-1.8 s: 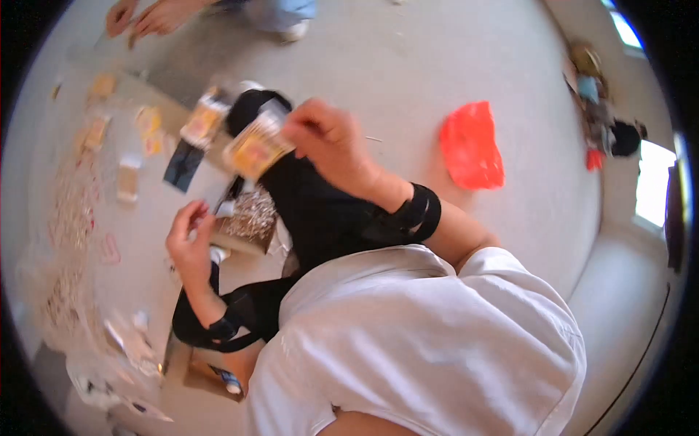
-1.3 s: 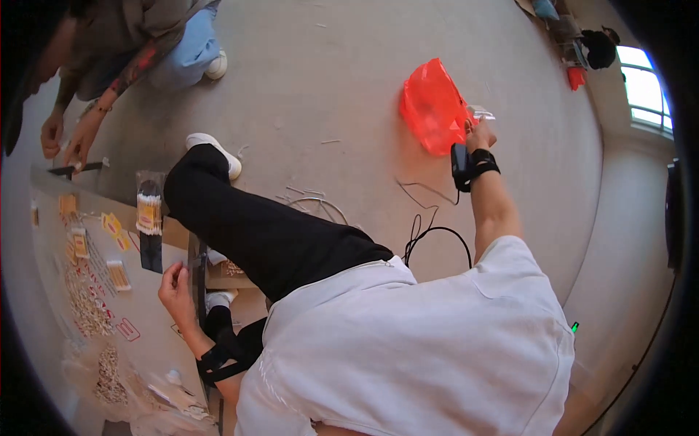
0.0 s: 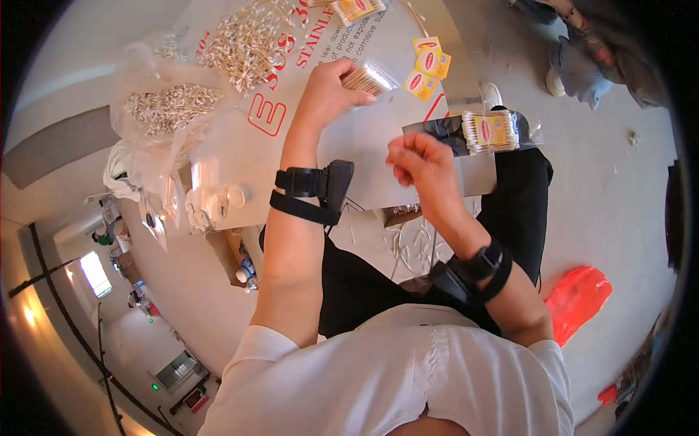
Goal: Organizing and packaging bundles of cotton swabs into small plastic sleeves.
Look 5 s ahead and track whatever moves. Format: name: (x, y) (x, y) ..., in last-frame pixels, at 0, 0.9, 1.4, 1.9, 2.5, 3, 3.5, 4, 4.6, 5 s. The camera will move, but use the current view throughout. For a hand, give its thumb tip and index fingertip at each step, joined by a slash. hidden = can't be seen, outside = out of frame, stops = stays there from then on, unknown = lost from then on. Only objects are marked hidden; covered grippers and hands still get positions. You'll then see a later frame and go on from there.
clear unlabeled sleeve of cotton swabs: (368, 81) (362, 98) (367, 96) (370, 94) (366, 92) (362, 90) (366, 93) (372, 96) stops
left hand: (371, 102)/(359, 86) (383, 108)/(390, 82) (376, 117)/(378, 83) (367, 121)/(376, 85) (376, 118)/(377, 86) (370, 110)/(366, 83) (372, 102)/(369, 82) (379, 103)/(371, 79) (382, 98)/(375, 75) (379, 97)/(374, 78)
right hand: (391, 152)/(390, 153) (392, 116)/(396, 91) (392, 112)/(398, 91) (393, 113)/(397, 91) (396, 113)/(399, 91) (402, 110)/(401, 92) (408, 108)/(402, 96) (416, 108)/(408, 108) (421, 104)/(412, 109) (422, 103)/(414, 106)

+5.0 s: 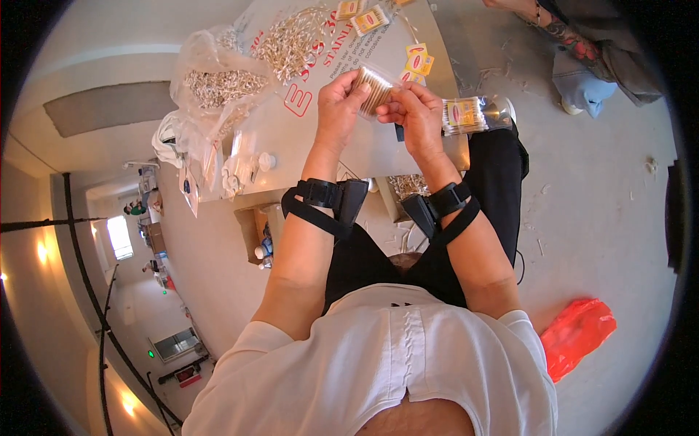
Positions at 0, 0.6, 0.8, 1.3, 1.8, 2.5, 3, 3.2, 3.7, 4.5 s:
clear unlabeled sleeve of cotton swabs: (374, 90) (372, 97) (372, 98) (382, 99) (382, 107) (386, 111) (394, 124) (399, 129) (391, 133) (381, 133)
left hand: (367, 85)/(367, 73) (346, 76)/(361, 80) (329, 80)/(355, 87) (333, 87)/(362, 94) (370, 91)/(373, 84) (376, 106)/(373, 109) (397, 130)/(394, 137) (398, 134)/(399, 141) (383, 141)/(388, 142) (370, 139)/(376, 143)
right hand: (397, 88)/(391, 91) (403, 86)/(401, 88) (405, 89)/(403, 90) (401, 101)/(395, 101) (394, 106)/(388, 106) (401, 111)/(400, 114) (399, 144)/(401, 143) (401, 142)/(404, 144) (388, 134)/(402, 144) (378, 137)/(386, 152)

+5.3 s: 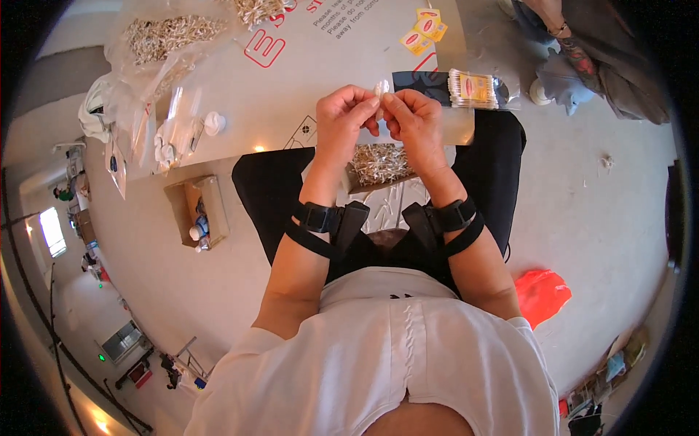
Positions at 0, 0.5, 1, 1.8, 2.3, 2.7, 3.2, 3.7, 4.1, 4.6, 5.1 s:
left hand: (375, 99)/(378, 104) (375, 96)/(379, 104) (373, 95)/(378, 104) (377, 105)/(381, 101) (377, 104)/(380, 100) (380, 101)/(379, 101) (379, 97)/(381, 101) (378, 100)/(382, 100) (383, 100)/(385, 89) (381, 98)/(384, 92) (387, 97)/(385, 100)

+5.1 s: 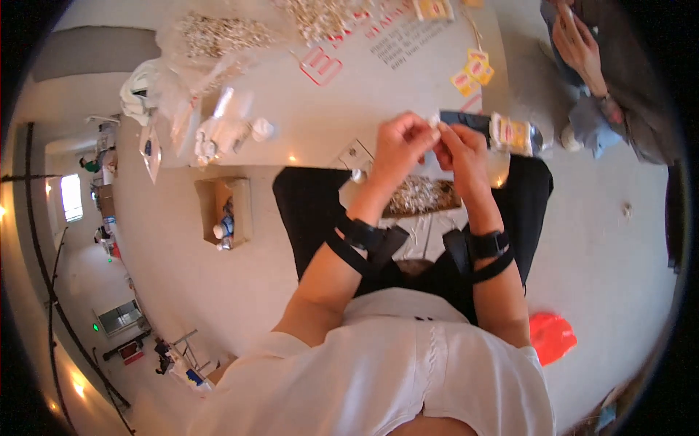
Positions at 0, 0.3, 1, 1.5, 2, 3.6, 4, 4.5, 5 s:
clear unlabeled sleeve of cotton swabs: (435, 123) (434, 128) (427, 130) (434, 124) (432, 127) (426, 134) (425, 136) (423, 124) (419, 126)
left hand: (433, 134)/(430, 136) (429, 136)/(428, 142) (424, 139)/(428, 134) (427, 134)/(430, 131) (428, 127)/(425, 135) (418, 125)/(415, 133) (419, 134)/(413, 134) (415, 130)/(413, 118) (406, 136)/(432, 98)
right hand: (440, 126)/(438, 145) (439, 128)/(438, 149) (432, 125)/(433, 144) (437, 127)/(435, 144) (432, 135)/(434, 146) (437, 142)/(432, 145) (431, 146)/(426, 143) (431, 141)/(430, 145) (432, 139)/(433, 144)

